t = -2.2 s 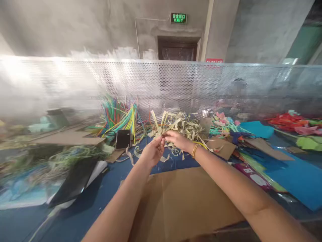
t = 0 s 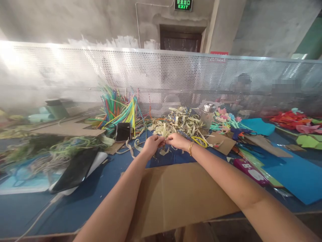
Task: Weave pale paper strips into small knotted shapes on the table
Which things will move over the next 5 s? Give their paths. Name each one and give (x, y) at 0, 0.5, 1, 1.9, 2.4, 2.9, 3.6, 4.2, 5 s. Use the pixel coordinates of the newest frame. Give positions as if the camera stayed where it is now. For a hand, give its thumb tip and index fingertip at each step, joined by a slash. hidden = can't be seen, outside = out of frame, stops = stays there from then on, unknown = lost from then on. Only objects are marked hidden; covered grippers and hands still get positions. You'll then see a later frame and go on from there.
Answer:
left hand: (166, 138)/(164, 142) (169, 145)/(166, 144) (171, 143)/(167, 145) (168, 144)/(163, 144) (169, 144)/(163, 142) (166, 143)/(165, 141) (168, 140)/(168, 137) (169, 141)/(168, 133) (168, 140)/(164, 131)
right hand: (166, 143)/(166, 145) (166, 141)/(169, 144) (168, 132)/(167, 127) (168, 141)/(168, 142) (167, 147)/(170, 147) (167, 148)/(168, 150) (169, 140)/(166, 140) (168, 142)/(168, 141) (168, 139)/(169, 141)

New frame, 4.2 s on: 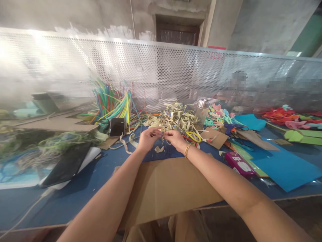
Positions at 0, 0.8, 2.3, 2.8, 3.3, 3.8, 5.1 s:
left hand: (163, 135)/(162, 128) (162, 135)/(159, 125) (158, 134)/(152, 131) (157, 135)/(149, 133) (160, 133)/(158, 131) (161, 133)/(159, 131) (166, 138)/(164, 139)
right hand: (162, 136)/(162, 136) (163, 134)/(163, 136) (170, 135)/(171, 137) (170, 138)/(172, 140) (168, 140)/(168, 141) (167, 136)/(167, 138) (165, 136)/(164, 136)

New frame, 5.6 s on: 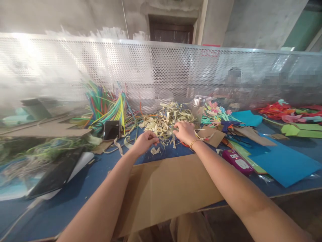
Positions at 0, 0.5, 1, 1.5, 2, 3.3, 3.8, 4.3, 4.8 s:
pale woven paper strips: (160, 138) (159, 138) (158, 137) (159, 137) (158, 136) (159, 136) (157, 135) stops
left hand: (160, 139)/(156, 140) (159, 139)/(157, 140) (161, 141)/(156, 137) (158, 140)/(159, 137) (159, 139)/(159, 142) (158, 139)/(154, 141) (157, 133)/(154, 136) (160, 137)/(157, 138) (160, 133)/(157, 127)
right hand: (174, 130)/(174, 129) (159, 141)/(159, 142) (160, 139)/(161, 142) (160, 139)/(164, 142) (161, 138)/(162, 140) (168, 131)/(169, 132) (161, 135)/(162, 135) (162, 131)/(163, 132) (157, 141)/(161, 136)

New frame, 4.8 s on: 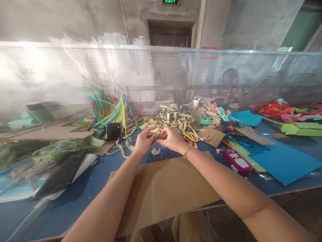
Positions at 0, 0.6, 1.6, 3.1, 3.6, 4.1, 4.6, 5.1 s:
pale woven paper strips: (158, 134) (154, 130) (154, 129) (150, 129) stops
red and yellow scissors: (190, 137) (190, 137) (190, 137) (186, 135) (205, 142) (226, 121) (179, 149) (174, 148)
left hand: (160, 134)/(157, 128) (151, 129)/(152, 131) (159, 134)/(154, 137) (153, 134)/(150, 136) (153, 133)/(150, 135) (153, 132)/(150, 134) (156, 133)/(153, 134) (157, 133)/(153, 134)
right hand: (157, 141)/(162, 137) (156, 138)/(160, 136) (160, 132)/(163, 134) (183, 139)/(185, 135) (197, 142)/(206, 145) (216, 117)/(219, 125) (174, 144)/(174, 151) (169, 142)/(169, 150)

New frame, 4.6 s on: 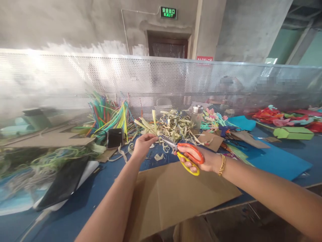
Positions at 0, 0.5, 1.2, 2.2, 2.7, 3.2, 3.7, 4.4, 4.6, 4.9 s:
pale woven paper strips: (154, 132) (154, 132) (146, 129) (133, 126) (134, 127) (157, 131) (163, 131) (160, 131) (153, 133) (155, 134)
red and yellow scissors: (184, 154) (180, 152) (186, 142) (173, 134) (177, 132) stops
left hand: (160, 138)/(156, 139) (161, 139)/(157, 139) (151, 135)/(148, 137) (143, 131)/(140, 133) (143, 132)/(140, 133) (161, 137)/(160, 137) (165, 141)/(164, 141) (160, 140)/(159, 140) stops
right hand: (179, 149)/(179, 155) (174, 147)/(174, 155) (181, 144)/(182, 141) (172, 134)/(170, 130) (156, 153)/(155, 151) (161, 131)/(159, 134) (166, 134)/(166, 133) (162, 138)/(160, 138) (157, 142)/(154, 143) (165, 139)/(157, 136)

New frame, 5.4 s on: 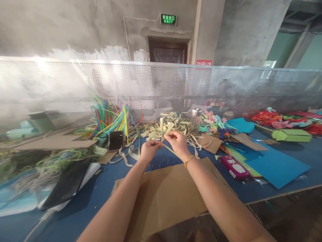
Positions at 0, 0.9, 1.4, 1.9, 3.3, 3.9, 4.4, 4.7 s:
pale woven paper strips: (163, 138) (156, 137) (154, 140) (155, 140) (161, 142) stops
left hand: (164, 145)/(161, 145) (157, 141)/(155, 141) (158, 140)/(155, 142) (158, 141)/(155, 141) (163, 145)/(161, 145) (164, 148)/(162, 147) stops
right hand: (165, 136)/(166, 138) (165, 139)/(157, 135) (161, 144)/(153, 139) (163, 139)/(158, 136) (161, 140)/(163, 142) (161, 146)/(164, 146) stops

